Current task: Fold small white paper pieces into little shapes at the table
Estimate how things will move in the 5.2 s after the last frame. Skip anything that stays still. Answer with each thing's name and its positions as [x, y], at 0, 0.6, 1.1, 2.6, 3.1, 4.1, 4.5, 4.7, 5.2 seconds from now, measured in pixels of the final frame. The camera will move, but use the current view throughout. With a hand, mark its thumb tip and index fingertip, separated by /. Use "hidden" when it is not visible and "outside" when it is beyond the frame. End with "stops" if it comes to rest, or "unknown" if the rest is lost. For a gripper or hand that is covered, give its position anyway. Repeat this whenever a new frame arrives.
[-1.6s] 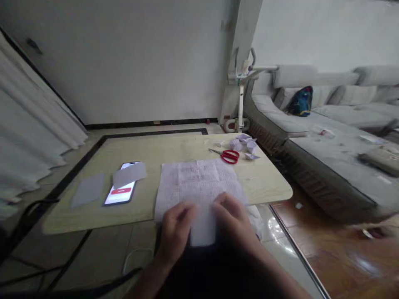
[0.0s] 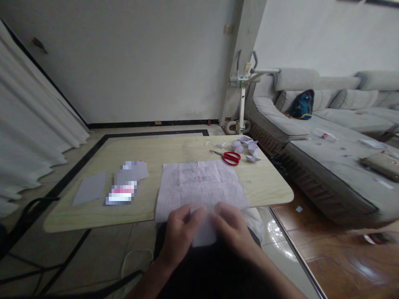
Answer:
small white paper piece: [204, 227] [201, 225] [200, 222] [211, 205] [206, 213] [206, 209] [209, 211] [208, 209] [209, 213]
left hand: [204, 208]/[205, 219] [200, 205]/[202, 213] [198, 204]/[195, 220] [203, 206]/[202, 219] [197, 198]/[196, 210] [202, 203]/[196, 218] [205, 207]/[202, 216] [204, 205]/[199, 216] [199, 201]/[204, 204]
right hand: [211, 213]/[220, 225] [207, 213]/[216, 228] [207, 218]/[213, 229] [218, 205]/[227, 219] [213, 210]/[223, 223] [214, 207]/[221, 220] [216, 206]/[225, 219] [215, 205]/[219, 212] [218, 207]/[221, 209]

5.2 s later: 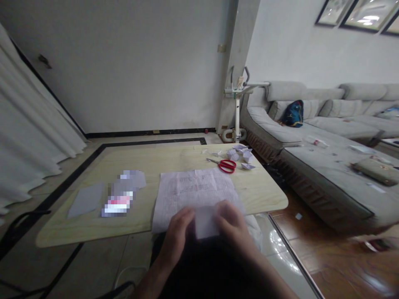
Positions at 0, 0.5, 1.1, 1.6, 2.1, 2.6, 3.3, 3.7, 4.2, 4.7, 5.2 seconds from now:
small white paper piece: [206, 222] [206, 219] [206, 223] [205, 226] [206, 226] [206, 226] [206, 231] stops
left hand: [195, 209]/[201, 213] [203, 215]/[208, 215] [204, 215]/[208, 217] [203, 217]/[205, 223] [203, 217]/[204, 225] [203, 218]/[204, 225] [201, 218]/[200, 228] [203, 219]/[204, 228] [203, 220]/[203, 231] [204, 222]/[204, 233] [203, 220]/[206, 228]
right hand: [214, 215]/[217, 218] [214, 219]/[210, 212] [209, 218]/[210, 224] [210, 218]/[211, 226] [211, 217]/[210, 225] [211, 218]/[210, 226] [212, 220]/[213, 232] [213, 219]/[211, 225] [212, 219]/[213, 230] [214, 220]/[216, 230] [212, 217]/[212, 225]

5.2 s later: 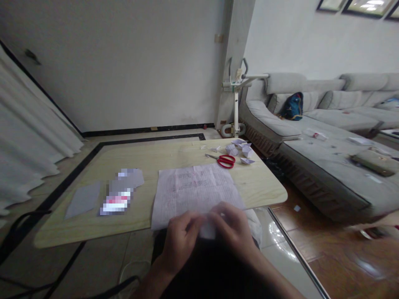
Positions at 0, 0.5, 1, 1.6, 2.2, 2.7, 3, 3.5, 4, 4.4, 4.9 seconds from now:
small white paper piece: [208, 228] [210, 225] [211, 224] [203, 213] [200, 219] [211, 213] [209, 217] [206, 219] [208, 221] [203, 219] [204, 224]
left hand: [202, 216]/[205, 224] [205, 220]/[199, 238] [205, 220]/[202, 239] [194, 211]/[196, 221] [196, 212]/[199, 221] [201, 217]/[206, 219] [198, 216]/[204, 218] [196, 218]/[203, 223] [203, 216]/[202, 227] [199, 214]/[197, 230] [201, 215]/[199, 225]
right hand: [211, 213]/[211, 221] [212, 211]/[214, 221] [212, 210]/[215, 220] [210, 210]/[214, 219] [207, 214]/[210, 221] [210, 214]/[210, 212] [210, 215]/[212, 221] [210, 218]/[214, 227] [215, 211]/[220, 220] [207, 216]/[217, 226] [207, 216]/[216, 229]

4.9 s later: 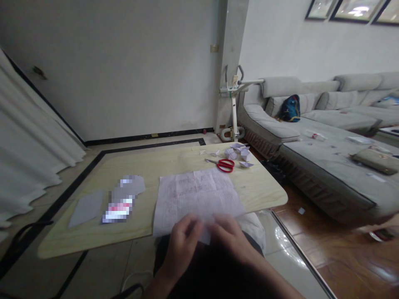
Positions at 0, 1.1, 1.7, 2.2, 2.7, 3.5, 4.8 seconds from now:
small white paper piece: [205, 229] [205, 223] [206, 220] [206, 219] [206, 222] [210, 219] [208, 228]
left hand: [202, 220]/[201, 230] [204, 219]/[204, 230] [209, 222]/[207, 224] [206, 219]/[205, 221] [203, 218]/[204, 223] [206, 214]/[208, 222] [209, 225]/[211, 223]
right hand: [208, 221]/[217, 234] [209, 215]/[212, 230] [208, 217]/[216, 231] [208, 217]/[211, 227] [207, 219]/[211, 223] [217, 220]/[215, 224] [213, 226]/[211, 223]

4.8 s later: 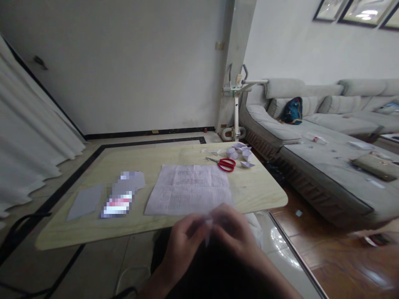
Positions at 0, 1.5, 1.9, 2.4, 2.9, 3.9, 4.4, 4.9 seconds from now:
small white paper piece: [208, 227] [211, 222] [211, 224] [212, 223] [212, 222] [213, 232] [211, 224] [203, 217]
left hand: [209, 223]/[211, 222] [209, 228]/[215, 222] [208, 227]/[215, 222] [210, 225]/[216, 220] [211, 226]/[218, 223] [210, 232]/[220, 232] [213, 228]/[218, 226] [205, 221]/[203, 225]
right hand: [213, 225]/[211, 222] [213, 225]/[210, 223] [214, 225]/[208, 224] [213, 223]/[210, 228] [211, 223]/[213, 229] [209, 234]/[204, 231] [213, 221]/[211, 230] [209, 223]/[215, 241]

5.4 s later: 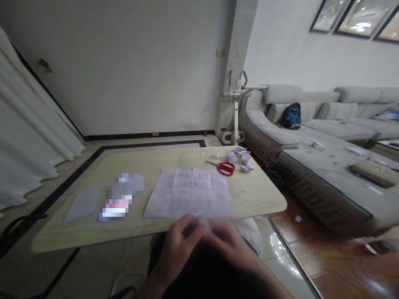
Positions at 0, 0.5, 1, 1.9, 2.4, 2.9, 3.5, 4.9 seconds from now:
small white paper piece: [203, 222] [204, 225] [204, 228] [204, 225] [201, 221] [199, 219] [184, 210] [196, 214]
red-handled scissors: [223, 167] [223, 167] [223, 167] [223, 167] [223, 167] [223, 167] [219, 166] [215, 208]
left hand: [205, 223]/[203, 233] [205, 225]/[200, 239] [200, 222]/[195, 238] [200, 219]/[195, 232] [199, 216]/[194, 228] [200, 215]/[197, 227] [183, 203]/[182, 216] [192, 208]/[195, 209]
right hand: [202, 234]/[205, 246] [202, 239]/[203, 253] [203, 242]/[205, 254] [204, 233]/[207, 249] [202, 223]/[207, 243] [203, 220]/[206, 237] [223, 168]/[224, 170] [204, 216]/[207, 206]

